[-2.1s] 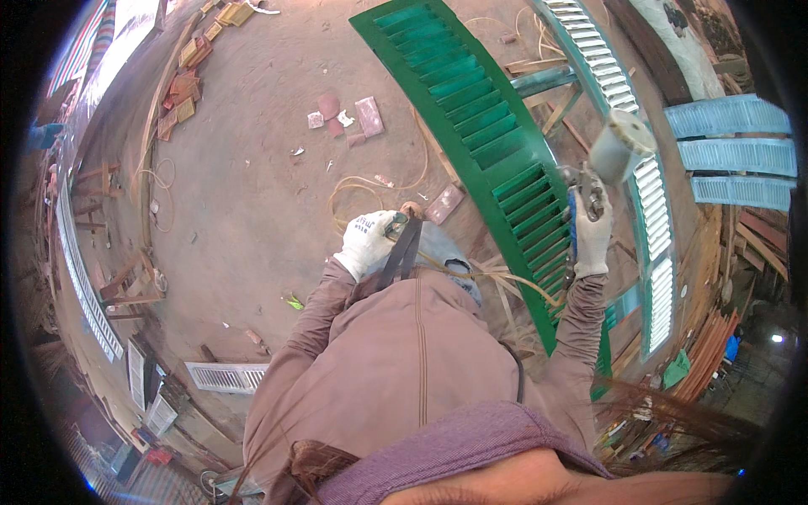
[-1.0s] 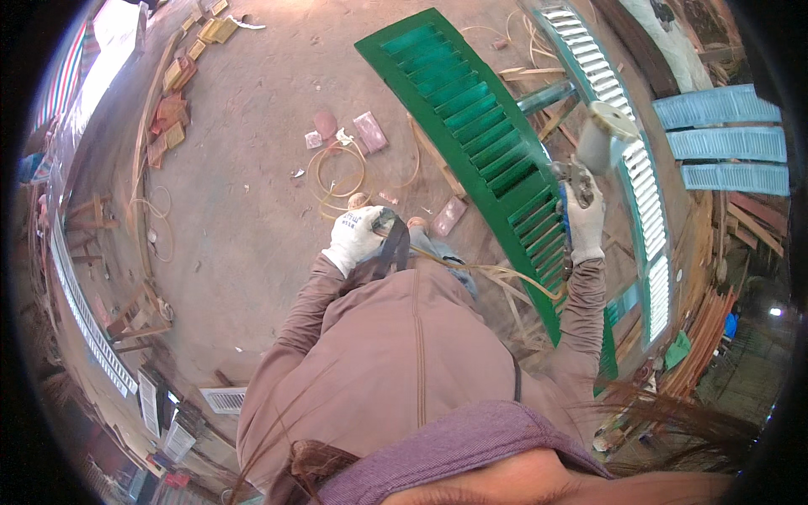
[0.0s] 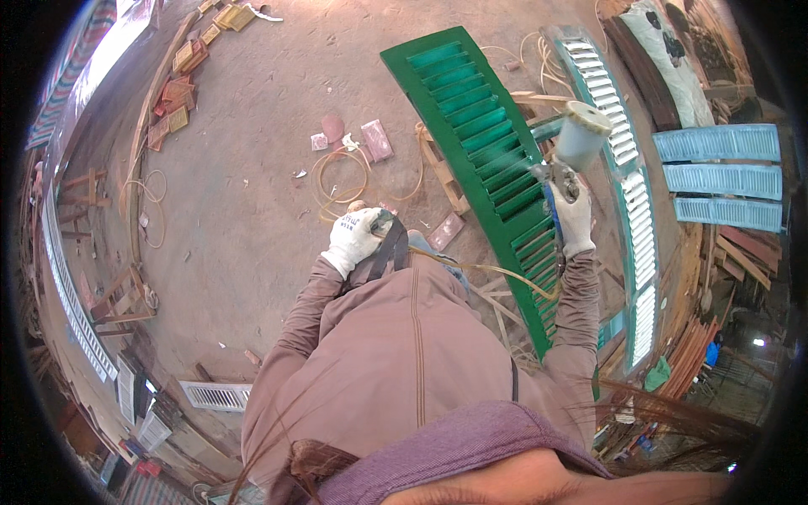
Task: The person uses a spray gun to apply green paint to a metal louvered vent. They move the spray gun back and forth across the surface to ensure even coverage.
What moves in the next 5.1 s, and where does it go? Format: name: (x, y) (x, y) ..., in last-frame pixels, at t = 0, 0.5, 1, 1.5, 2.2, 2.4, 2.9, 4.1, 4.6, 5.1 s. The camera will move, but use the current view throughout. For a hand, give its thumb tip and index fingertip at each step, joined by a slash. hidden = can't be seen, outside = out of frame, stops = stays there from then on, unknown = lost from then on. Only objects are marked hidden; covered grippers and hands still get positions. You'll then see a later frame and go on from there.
spray gun with paint cup: (571, 153) (567, 139) (558, 126) (544, 109) (536, 83) (576, 86) (543, 68) (544, 42) (557, 41) (501, 137)
yellow air hose: (412, 250) (406, 245) (402, 239) (401, 231) (400, 229) (399, 230) (393, 224) (369, 218) (367, 213) (345, 193)
left hand: (388, 232)/(385, 220) (384, 228)/(380, 209) (378, 221)/(375, 204) (375, 214)/(374, 199) (374, 214)/(371, 197) (370, 212)/(370, 201) (370, 209)/(369, 194) (360, 211)/(356, 200) (358, 203)/(355, 196) (329, 177)/(327, 169)
right hand: (550, 184)/(557, 168) (547, 168)/(555, 149) (539, 153)/(545, 137) (526, 139)/(528, 123) (521, 109)/(522, 100) (546, 104)/(555, 91) (517, 87)/(527, 76) (507, 51)/(515, 46) (525, 45)/(536, 44) (474, 145)/(474, 131)

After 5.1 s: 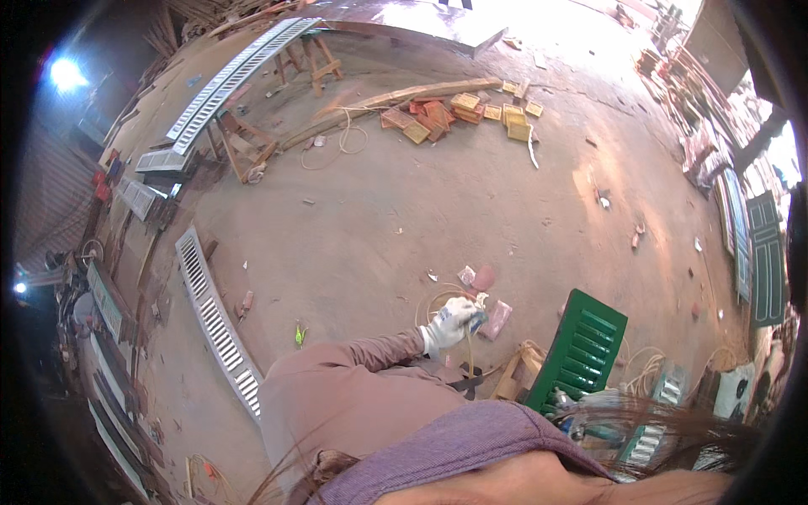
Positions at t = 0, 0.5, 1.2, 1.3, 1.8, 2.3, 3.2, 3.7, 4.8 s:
spray gun with paint cup: (583, 410) (572, 363) (535, 343) (537, 343) (541, 367) (508, 427) outside outside outside
yellow air hose: (470, 341) (440, 303) (440, 295) (439, 294) (451, 290) (446, 309) (426, 435) (382, 497) outside
left hand: (474, 322)/(479, 316) (501, 331)/(513, 331) (497, 366)/(515, 360) (498, 372)/(515, 359) (496, 361)/(506, 357) (484, 407)/(490, 410) (381, 502)/(379, 502) outside outside
right hand: (567, 401)/(574, 393) (510, 370)/(529, 356) (497, 369)/(518, 354) (498, 369)/(518, 355) (504, 372)/(518, 364) (477, 435)/(488, 432) outside outside outside

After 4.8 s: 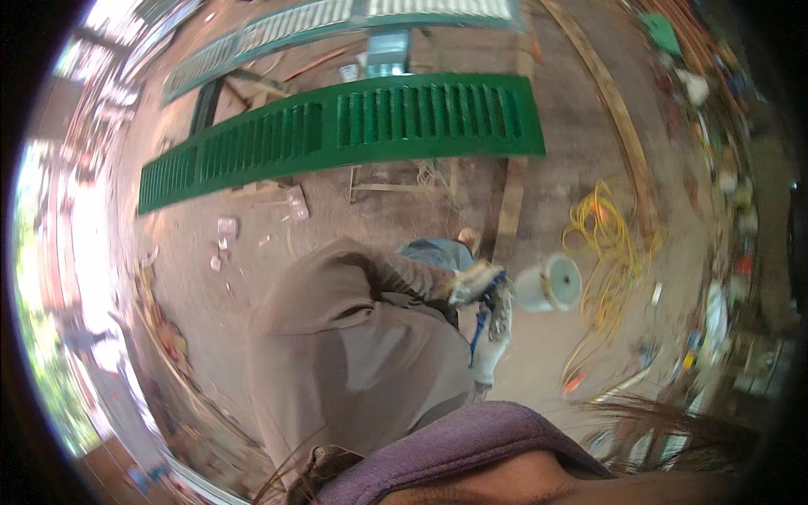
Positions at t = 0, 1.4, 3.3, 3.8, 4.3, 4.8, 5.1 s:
spray gun with paint cup: (526, 290) (605, 148) (182, 309) (147, 302) (114, 247) (113, 188) (123, 155)
yellow air hose: (465, 280) (524, 316) outside (113, 455) (58, 344) (49, 241) (59, 180)
left hand: (500, 277)/(502, 279) (482, 319)/(478, 317) outside (119, 464)/(109, 457) (57, 349)/(54, 343) (45, 254)/(45, 246) (50, 198)/(51, 189)
right hand: (483, 309)/(501, 293) (602, 180)/(583, 159) (204, 317)/(195, 315) (159, 307)/(149, 303) (120, 258)/(115, 251) (111, 204)/(111, 195) (118, 172)/(121, 161)

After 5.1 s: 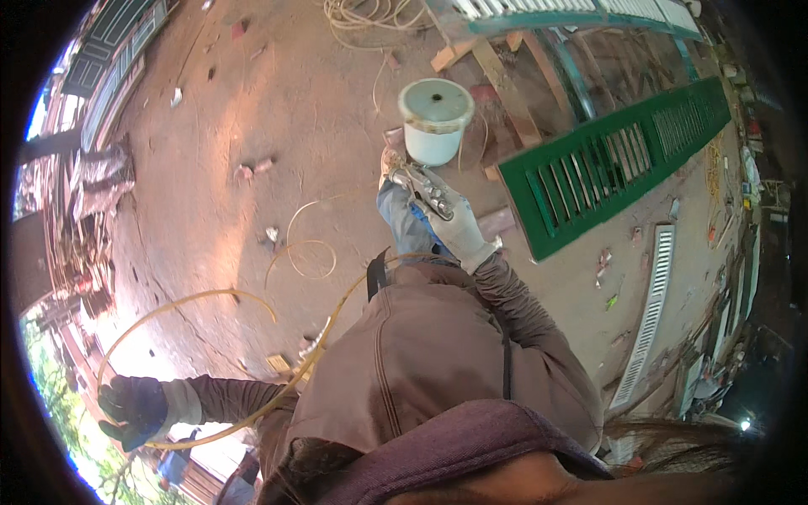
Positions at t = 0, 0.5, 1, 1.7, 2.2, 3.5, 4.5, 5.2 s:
spray gun with paint cup: (429, 151) (516, 18) outside outside outside outside outside outside
yellow air hose: (102, 366) (120, 74) outside outside outside outside outside outside
left hand: (127, 445)/(100, 414) (83, 134)/(94, 102) outside outside outside outside outside outside
right hand: (419, 204)/(418, 172) (480, 31)/(492, 26) outside outside outside outside outside outside

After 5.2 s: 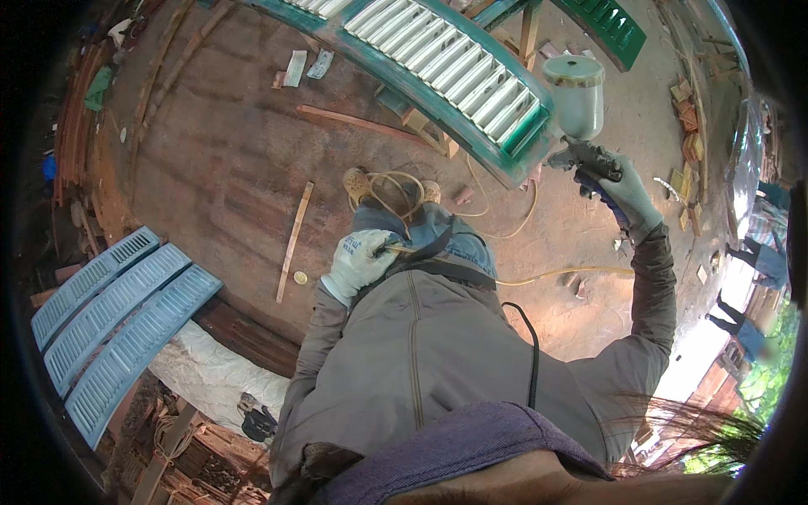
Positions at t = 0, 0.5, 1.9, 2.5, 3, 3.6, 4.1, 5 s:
spray gun with paint cup: (582, 129) (631, 109) (557, 130) (583, 261) (482, 116) (429, 61) (530, 185) outside
yellow air hose: (399, 249) (394, 247) (355, 244) (313, 238) (280, 239) (255, 235) (246, 196) (208, 122)
left hand: (394, 251)/(394, 239) (387, 248)/(387, 235) (322, 238)/(328, 224) (279, 229)/(285, 216) (254, 227)/(258, 213) (235, 225)/(239, 216) (225, 189)/(230, 183) (197, 115)/(202, 113)
right hand: (580, 172)/(573, 155) (612, 142)/(615, 127) (533, 158)/(534, 150) (549, 244)/(562, 241) (446, 133)/(461, 125) (401, 74)/(411, 72) (482, 172)/(502, 169) (280, 6)/(295, 4)

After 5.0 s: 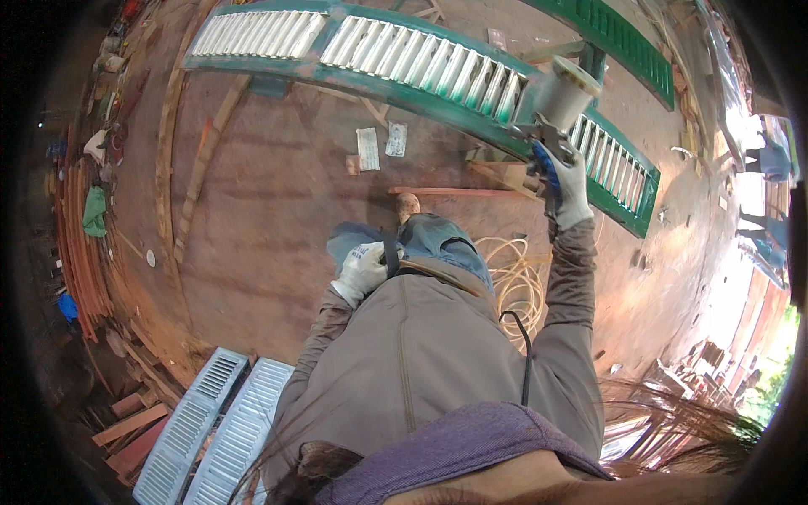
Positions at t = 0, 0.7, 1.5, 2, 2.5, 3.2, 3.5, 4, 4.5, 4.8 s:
spray gun with paint cup: (552, 117) (595, 181) (372, 59) (510, 127) (296, 48) (256, 44) (304, 61) (195, 34) (215, 30) (206, 26)
yellow air hose: (423, 265) (363, 245) (289, 242) (291, 221) (229, 210) (204, 197) (201, 190) (192, 188) (188, 182) (189, 177)
left hand: (399, 259)/(397, 253) (344, 235)/(347, 228) (268, 239)/(273, 232) (273, 212)/(278, 206) (216, 206)/(222, 202) (191, 195)/(198, 187) (188, 188)/(195, 184) (182, 184)/(188, 181) (178, 179)/(185, 178) (181, 173)/(188, 173)
right hand: (538, 145)/(538, 137) (564, 190)/(573, 182) (355, 80)/(363, 75) (465, 141)/(484, 134) (280, 76)/(293, 73) (245, 65)/(257, 60) (284, 83)/(305, 73) (188, 59)/(197, 53) (206, 53)/(218, 42) (199, 54)/(211, 45)

